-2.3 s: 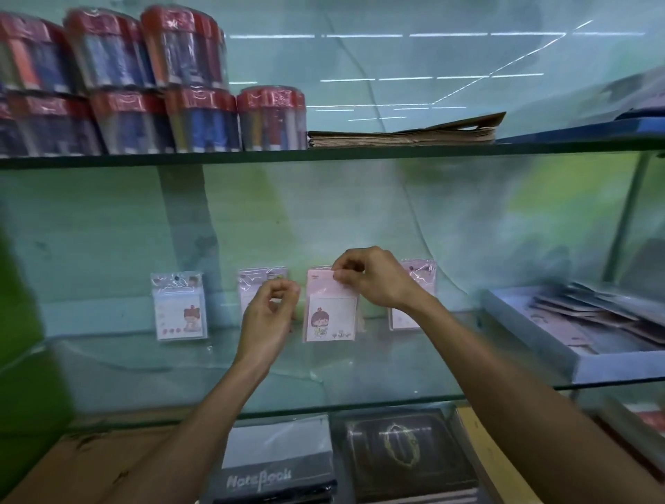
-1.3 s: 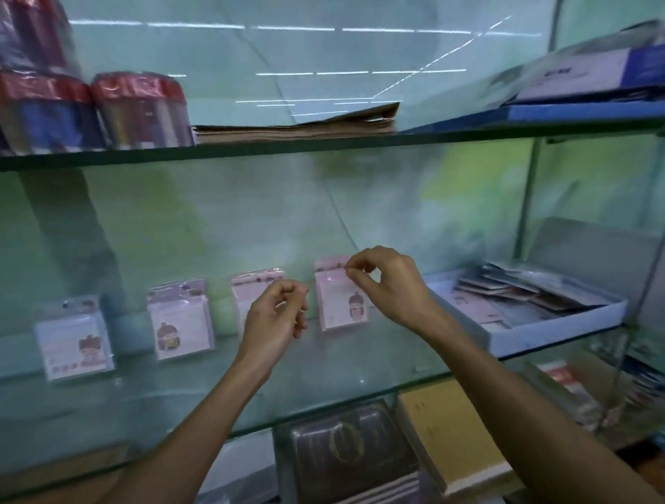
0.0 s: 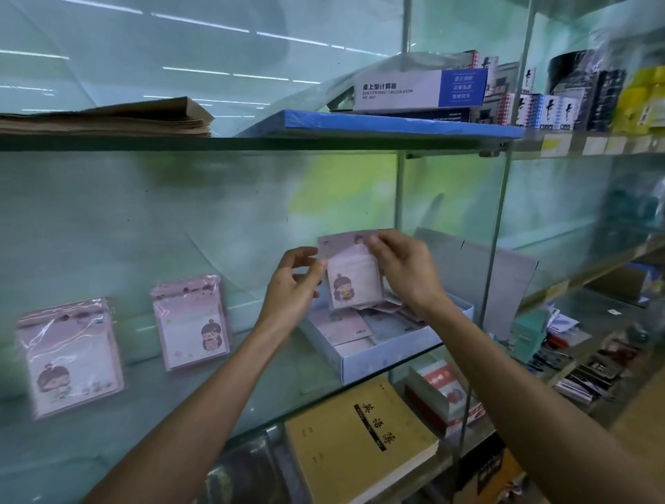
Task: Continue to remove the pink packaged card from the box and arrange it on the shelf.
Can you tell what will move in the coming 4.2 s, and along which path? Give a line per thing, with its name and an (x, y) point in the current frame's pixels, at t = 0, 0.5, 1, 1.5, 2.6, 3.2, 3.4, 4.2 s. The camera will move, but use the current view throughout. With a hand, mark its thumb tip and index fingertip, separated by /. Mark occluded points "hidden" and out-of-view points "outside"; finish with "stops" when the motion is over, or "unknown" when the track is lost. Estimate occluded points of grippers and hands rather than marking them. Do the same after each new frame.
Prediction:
lilac packaged card: (351, 270) (229, 288) (36, 352) outside outside stops
pale blue packaged card: hidden hidden hidden hidden hidden (375, 285) (373, 283) (314, 270)
left hand: (322, 258)/(318, 252) (198, 271)/(207, 276) outside outside (125, 330)/(132, 328) (325, 287)/(329, 288) (334, 281)/(340, 281) (290, 245)/(296, 249)
right hand: (370, 237)/(363, 247) (269, 272)/(262, 279) (59, 302)/(50, 299) outside (187, 325)/(182, 324) (379, 293)/(392, 273) (389, 290)/(392, 287) (353, 262)/(341, 272)

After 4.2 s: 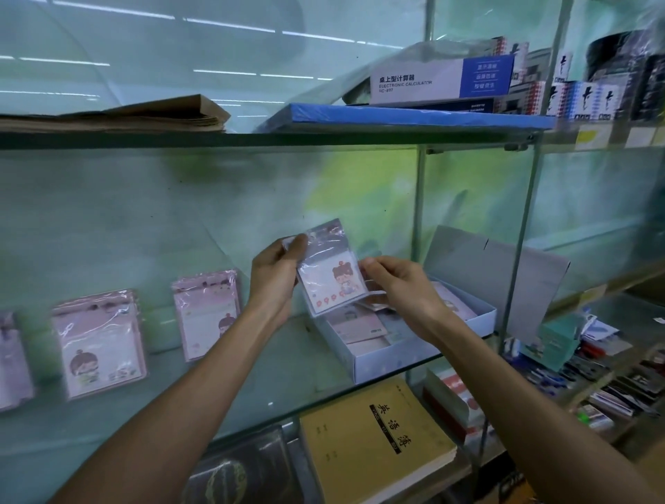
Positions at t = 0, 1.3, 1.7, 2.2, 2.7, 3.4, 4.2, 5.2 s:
pale blue packaged card: (327, 267) outside outside outside outside stops
lilac packaged card: hidden hidden hidden hidden hidden hidden (413, 255) (308, 267)
left hand: (304, 241)/(310, 245) outside outside outside outside (230, 301)/(237, 304) (335, 285)/(339, 282) (264, 303)/(264, 296)
right hand: (368, 260)/(355, 270) outside outside outside outside (318, 304)/(318, 307) (434, 257)/(432, 272) (327, 259)/(321, 272)

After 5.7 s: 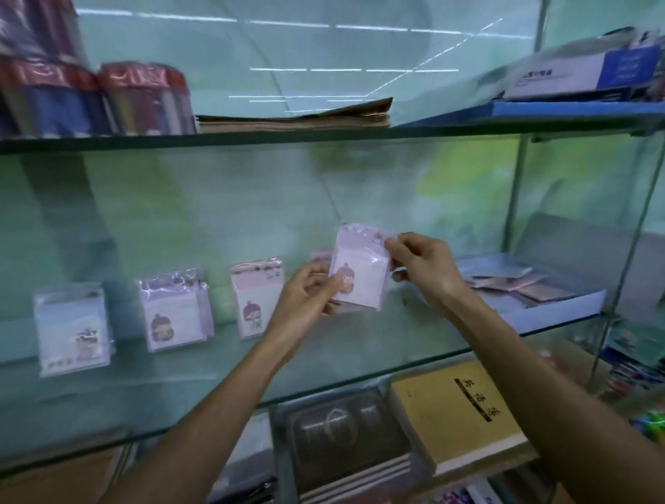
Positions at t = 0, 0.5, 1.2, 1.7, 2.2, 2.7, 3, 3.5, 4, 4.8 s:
lilac packaged card: (361, 266) (219, 303) (176, 314) stops
pale blue packaged card: hidden hidden hidden hidden hidden (488, 271) (499, 251) (466, 254) (373, 252) (299, 258)
left hand: (340, 276)/(338, 270) (189, 311)/(191, 308) (124, 321)/(120, 316) (198, 299)/(206, 306) (365, 270)/(374, 277) (457, 256)/(464, 264) (463, 245)/(461, 239) (444, 232)/(446, 230) (357, 229)/(359, 223) (259, 239)/(270, 241)
right hand: (387, 241)/(384, 253) (233, 268)/(226, 268) (172, 275)/(170, 272) (244, 273)/(240, 273) (422, 273)/(418, 270) (511, 272)/(502, 272) (524, 238)/(517, 239) (496, 233)/(490, 239) (393, 261)/(386, 277) (311, 286)/(308, 280)

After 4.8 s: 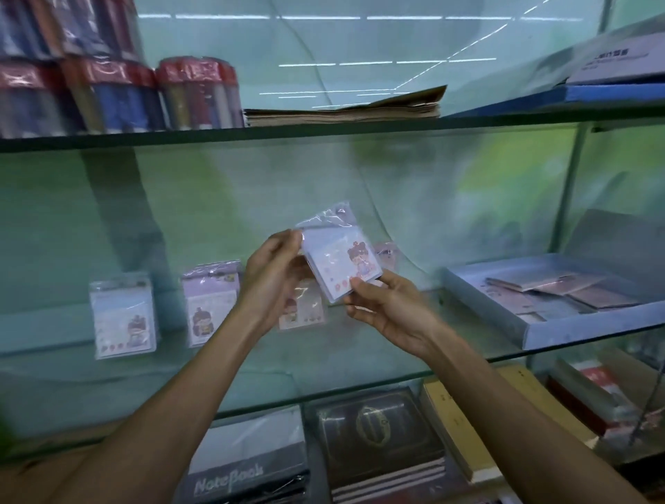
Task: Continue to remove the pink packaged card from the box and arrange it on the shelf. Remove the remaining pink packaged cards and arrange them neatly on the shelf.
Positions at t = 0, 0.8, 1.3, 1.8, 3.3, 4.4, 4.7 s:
pale blue packaged card: (339, 254) (136, 304) (129, 320) (118, 322) hidden hidden (119, 322)
lilac packaged card: hidden hidden hidden hidden hidden (441, 242) (413, 255)
left hand: (300, 234)/(310, 236) (108, 277)/(107, 274) (101, 296)/(100, 291) (80, 284)/(69, 275) (497, 271)/(501, 277) (433, 260)/(430, 254) (398, 265)/(398, 266)
right hand: (350, 282)/(347, 276) (182, 349)/(189, 349) (165, 357)/(177, 362) (177, 355)/(190, 360) (517, 284)/(511, 277) (486, 239)/(477, 248) (455, 241)/(451, 252)

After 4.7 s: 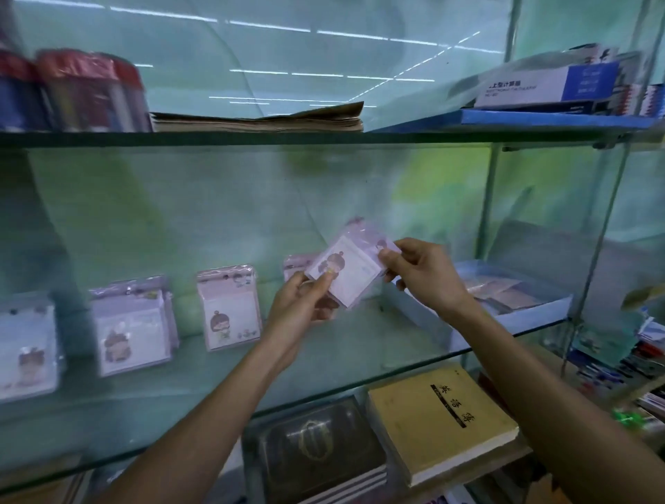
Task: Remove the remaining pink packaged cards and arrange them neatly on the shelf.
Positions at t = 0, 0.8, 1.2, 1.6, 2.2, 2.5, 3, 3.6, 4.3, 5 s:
lilac packaged card: (351, 264) (222, 306) (142, 327) (132, 325) (123, 332) stops
pink packaged card: hidden hidden hidden hidden hidden hidden (442, 287) (431, 263) (357, 263) (315, 292)
left hand: (331, 275)/(332, 276) (178, 325)/(179, 326) (80, 350)/(80, 349) (110, 369)/(118, 355) (178, 308)/(189, 314) (297, 297)/(306, 297) (408, 281)/(414, 279) (421, 264)/(414, 253) (332, 272)/(335, 269) (293, 322)/(299, 321)
right hand: (384, 251)/(381, 261) (234, 275)/(239, 277) (141, 295)/(149, 296) (133, 293)/(142, 281) (234, 300)/(236, 298) (354, 286)/(356, 286) (452, 297)/(439, 276) (445, 249)/(434, 245) (392, 261)/(387, 269) (335, 249)/(331, 260)

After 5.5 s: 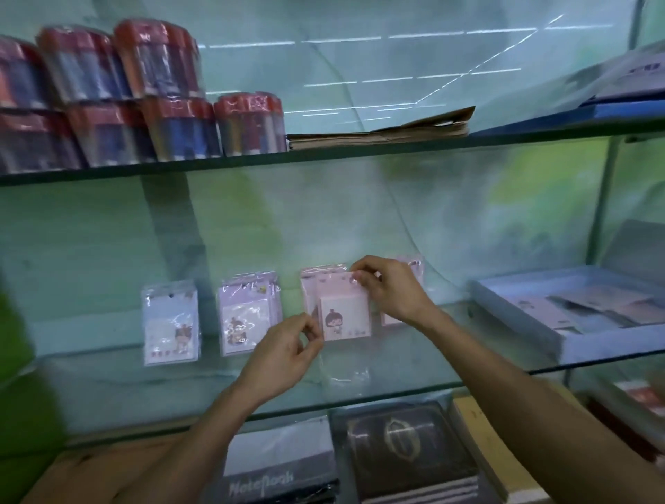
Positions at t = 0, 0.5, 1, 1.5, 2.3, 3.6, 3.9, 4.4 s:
pink packaged card: (344, 306) (326, 301) (332, 302) stops
pink packaged card: hidden hidden hidden hidden (593, 263) (385, 290) (396, 280) (401, 290)
left hand: (324, 338)/(323, 337) (324, 339)/(328, 321) (344, 315)/(348, 314) (456, 293)/(463, 296) (551, 266)/(549, 255) (385, 256)/(380, 262) (365, 260)/(363, 251) (368, 286)/(375, 287)
right hand: (357, 274)/(352, 276) (340, 272)/(333, 269) (392, 264)/(386, 268) (529, 282)/(525, 285) (633, 249)/(628, 268) (410, 290)/(406, 291) (412, 288)/(413, 288) (413, 298)/(422, 295)

